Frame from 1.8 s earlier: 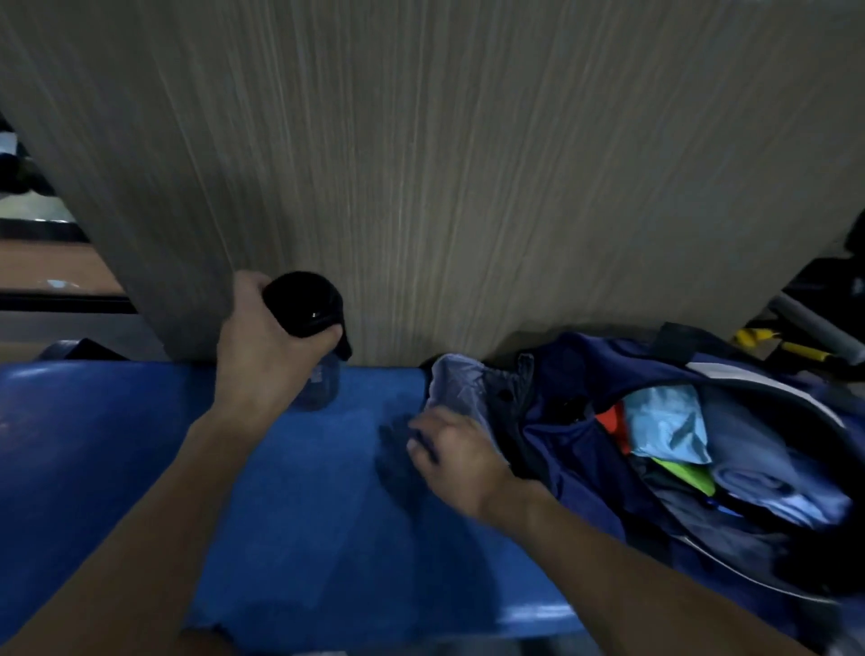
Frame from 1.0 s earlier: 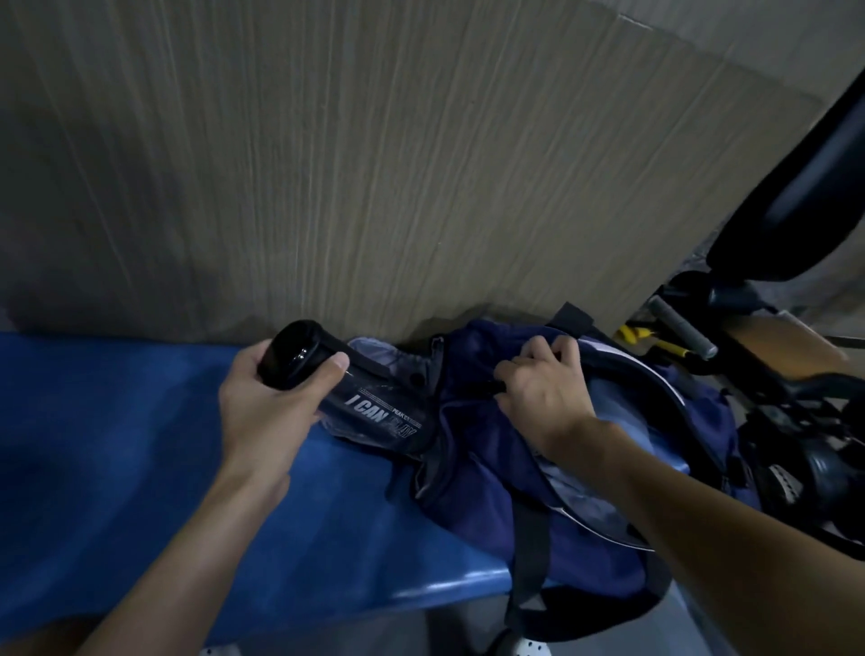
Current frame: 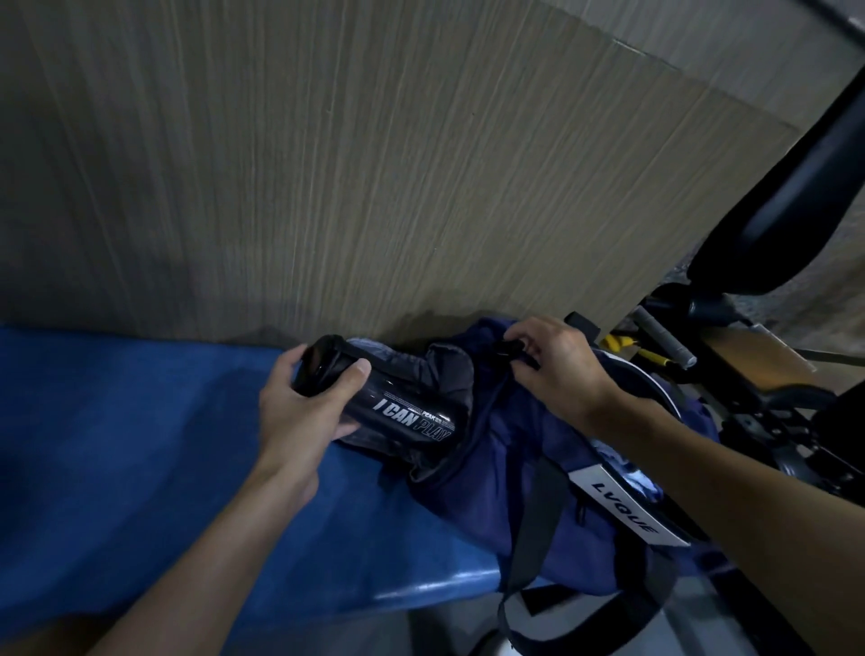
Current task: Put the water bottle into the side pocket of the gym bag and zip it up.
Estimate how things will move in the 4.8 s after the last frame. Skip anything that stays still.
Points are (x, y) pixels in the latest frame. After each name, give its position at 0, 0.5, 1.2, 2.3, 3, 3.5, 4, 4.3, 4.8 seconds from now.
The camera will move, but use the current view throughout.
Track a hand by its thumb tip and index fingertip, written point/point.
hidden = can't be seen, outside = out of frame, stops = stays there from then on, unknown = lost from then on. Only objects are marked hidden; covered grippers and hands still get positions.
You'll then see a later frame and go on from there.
dark water bottle with black lid: (383, 399) (411, 428) (439, 455) (464, 480) hidden hidden hidden hidden hidden
navy gym duffel bag: (561, 473) (565, 470) (567, 459) (573, 462) (621, 460) (619, 458) (583, 445) (512, 436) (502, 438)
left hand: (362, 360)/(323, 341) (374, 380)/(373, 384) (420, 438)/(416, 404) (483, 488)/(464, 474) (504, 398)/(509, 343) (526, 398)/(522, 386) (464, 369)/(464, 359) (382, 359)/(397, 335) (624, 441)/(618, 425)
right hand: (517, 359)/(507, 337) (507, 343)/(507, 304) (494, 331)/(489, 268) (490, 348)/(491, 282) (538, 383)/(536, 336) (673, 434)/(662, 419) (625, 416)/(629, 392) (568, 422)/(570, 390) (605, 453)/(605, 424)

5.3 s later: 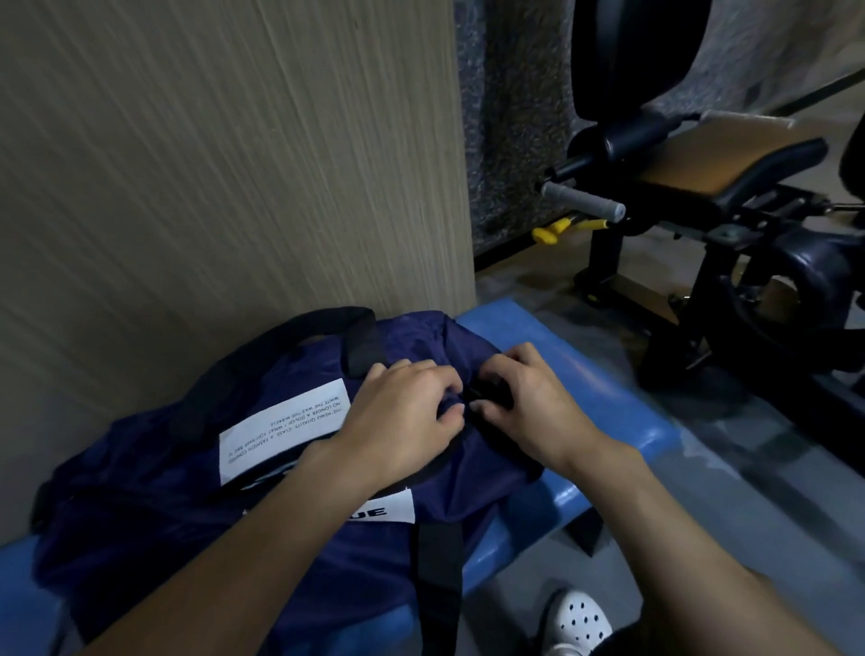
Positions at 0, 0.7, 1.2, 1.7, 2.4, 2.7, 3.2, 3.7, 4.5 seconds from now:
left hand: (466, 395)/(464, 386) (512, 389)/(482, 369) (467, 376)/(470, 371) (463, 387)/(466, 382) (408, 398)/(421, 398) (353, 407)/(360, 401) (291, 424)/(295, 416) (232, 445)/(240, 437) (133, 484)/(133, 474)
right hand: (473, 407)/(481, 387) (491, 357)/(506, 373) (495, 372)/(481, 343) (473, 390)/(463, 377) (436, 392)/(443, 387) (403, 401)/(408, 367) (350, 409)/(352, 377) (320, 413)/(319, 389) (244, 457)/(246, 443)

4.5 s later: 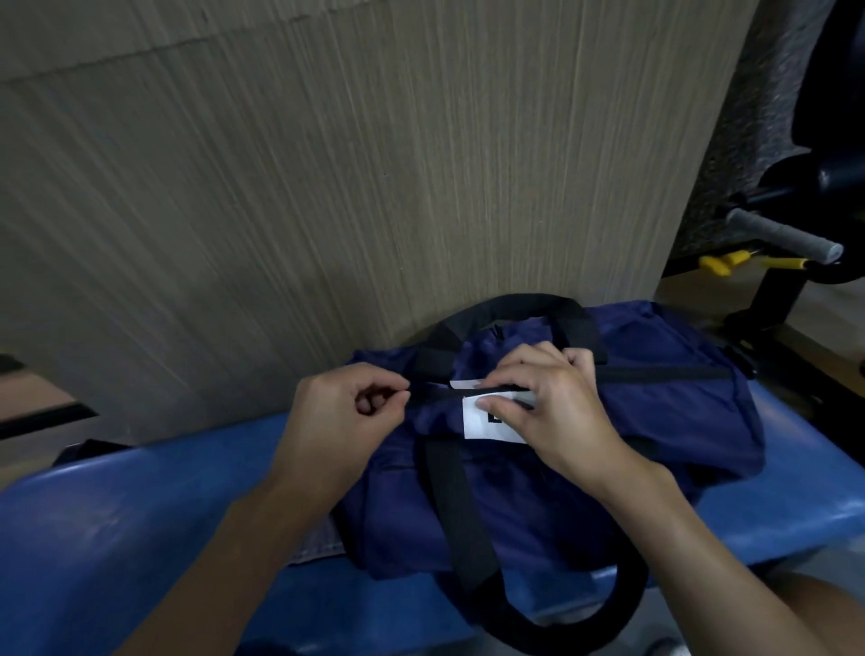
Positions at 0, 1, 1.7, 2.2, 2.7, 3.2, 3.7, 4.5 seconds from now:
navy gym duffel bag: (534, 440) (516, 435) (510, 460) (492, 452) (493, 452) (483, 461) (486, 461) (464, 470)
left hand: (402, 399)/(416, 390) (307, 397)/(307, 387) (325, 570)/(336, 571) (379, 549)/(367, 519) (372, 542)/(370, 534) (357, 562)/(339, 597) (356, 571)/(360, 549) (324, 543)/(335, 532)
right hand: (474, 403)/(478, 391) (424, 393)/(427, 395) (367, 630)/(360, 608) (405, 565)/(391, 505) (413, 584)/(389, 508) (400, 587)/(390, 534) (379, 568)/(400, 560) (368, 538)/(382, 564)

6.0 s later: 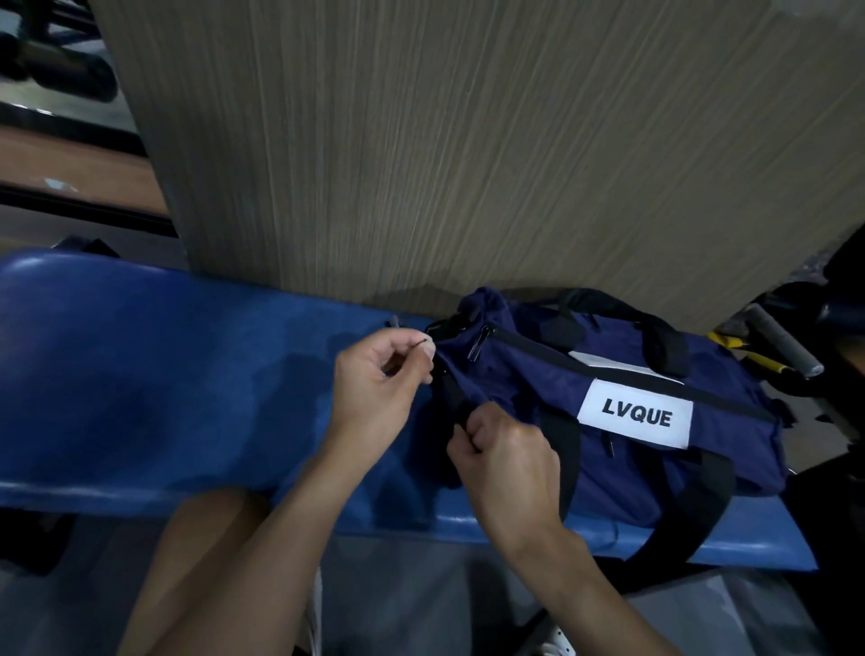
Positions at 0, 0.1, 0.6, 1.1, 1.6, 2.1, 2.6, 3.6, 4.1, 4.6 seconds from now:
navy gym duffel bag: (608, 413) (608, 414) (600, 414) (588, 402) (578, 397) (587, 399) (583, 396) (585, 409) (589, 411) (619, 411)
left hand: (425, 348)/(434, 344) (425, 350)/(435, 348) (423, 344)/(431, 341) (416, 309)/(421, 312) (425, 300)/(431, 302) (431, 300)/(437, 298) (433, 302)/(434, 304) (411, 330)/(410, 330) (404, 346)/(404, 349) (451, 307)/(461, 310)
right hand: (457, 422)/(478, 442) (454, 418)/(475, 430) (450, 386)/(463, 400) (448, 381)/(458, 376) (446, 345)/(463, 345) (467, 343)/(465, 316) (460, 327)/(474, 348) (481, 341)/(484, 351) (477, 344)/(482, 354) (567, 347)/(550, 354)

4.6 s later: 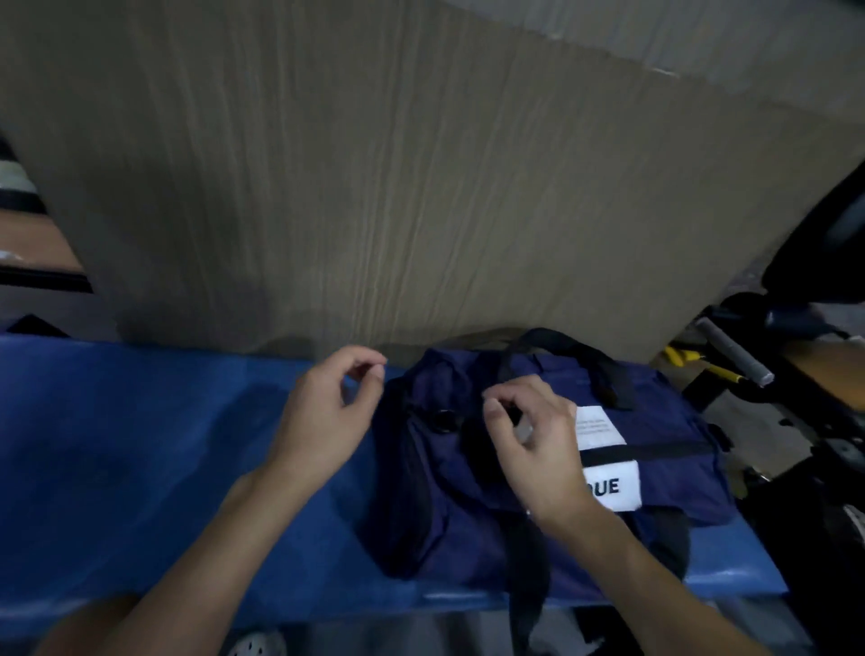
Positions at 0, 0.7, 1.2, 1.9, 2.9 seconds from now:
left hand: (376, 367)/(387, 369) (497, 491)/(469, 443) (487, 408)/(459, 408) (487, 402)/(451, 391) (457, 363)/(439, 346)
right hand: (491, 400)/(478, 407) (645, 456)/(648, 455) (652, 471)/(651, 434) (697, 445)/(689, 431) (722, 368)/(731, 366)

